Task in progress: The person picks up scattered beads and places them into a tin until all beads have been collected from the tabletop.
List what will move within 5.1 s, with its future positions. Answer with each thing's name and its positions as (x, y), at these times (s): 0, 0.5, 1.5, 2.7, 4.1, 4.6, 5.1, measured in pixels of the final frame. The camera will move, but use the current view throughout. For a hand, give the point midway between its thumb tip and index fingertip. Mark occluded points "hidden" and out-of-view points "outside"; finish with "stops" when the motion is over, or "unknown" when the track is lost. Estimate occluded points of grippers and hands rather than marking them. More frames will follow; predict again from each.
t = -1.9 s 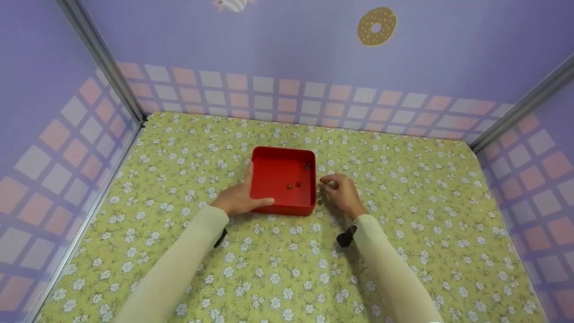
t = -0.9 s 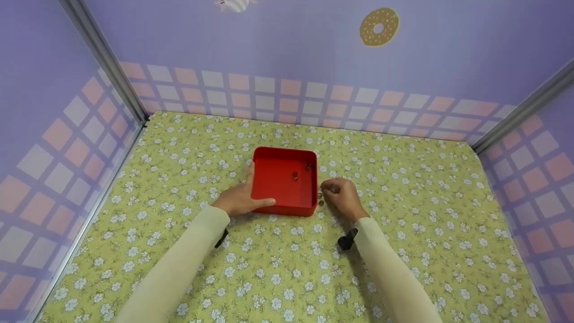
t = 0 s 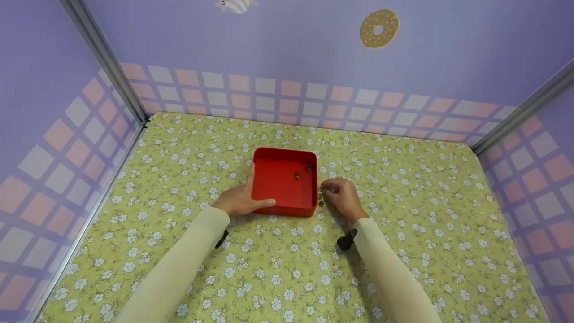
blue glass bead: (321, 188) (322, 188) (321, 186) (321, 184) (312, 184) (305, 185) (293, 196)
right hand: (319, 185) (320, 184) (318, 181) (317, 178) (310, 177) stops

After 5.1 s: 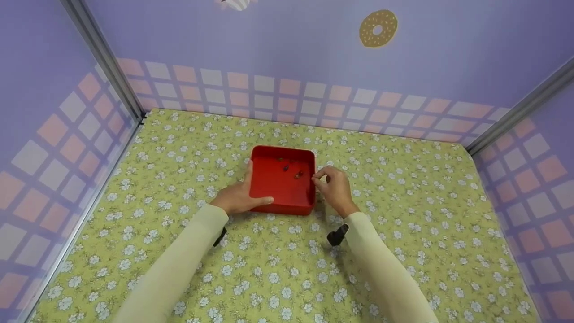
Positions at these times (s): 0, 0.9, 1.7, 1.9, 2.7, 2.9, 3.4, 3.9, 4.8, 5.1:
right hand: (310, 175) (313, 173) (315, 177) (316, 178) (316, 184) (316, 185) (315, 190) (315, 195) (313, 202) (313, 203)

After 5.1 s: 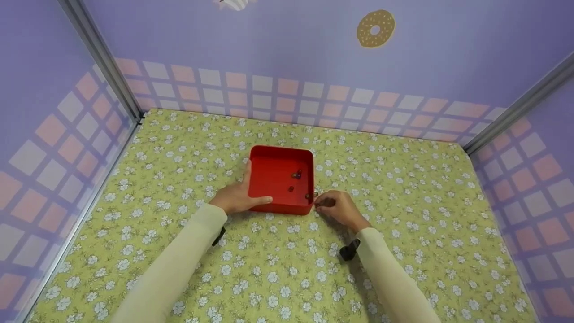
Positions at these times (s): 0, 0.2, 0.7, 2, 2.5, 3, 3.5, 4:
dark green glass bead: (316, 203) (317, 202) (316, 199) (317, 190) (315, 189) (310, 187) (302, 174) (302, 174)
right hand: (312, 202) (312, 201) (313, 197) (314, 187) (311, 186) (306, 186) (308, 180) (311, 177)

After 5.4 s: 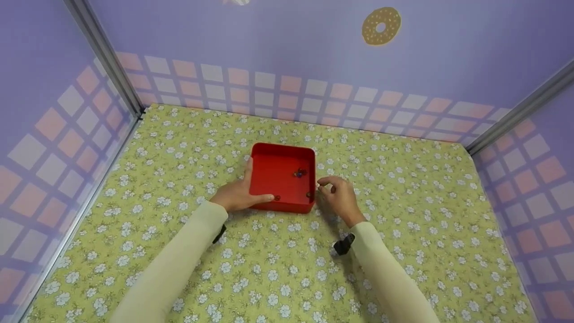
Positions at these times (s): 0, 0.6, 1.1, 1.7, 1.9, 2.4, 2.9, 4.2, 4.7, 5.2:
yellow-green glass bead: (317, 192) (317, 192) (317, 192) (318, 191) (318, 191) (318, 191) (318, 189) (321, 183) (320, 180) (317, 179)

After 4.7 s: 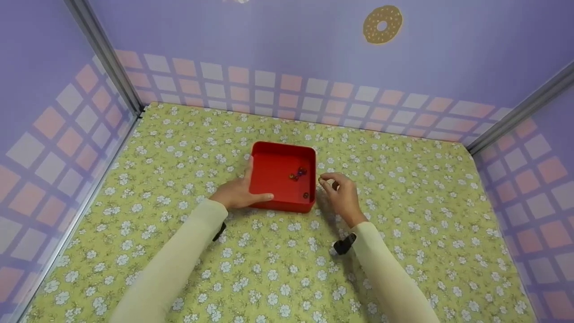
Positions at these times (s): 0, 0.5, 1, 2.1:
yellow-green glass bead: (320, 179) (318, 178) (314, 178) (261, 153)

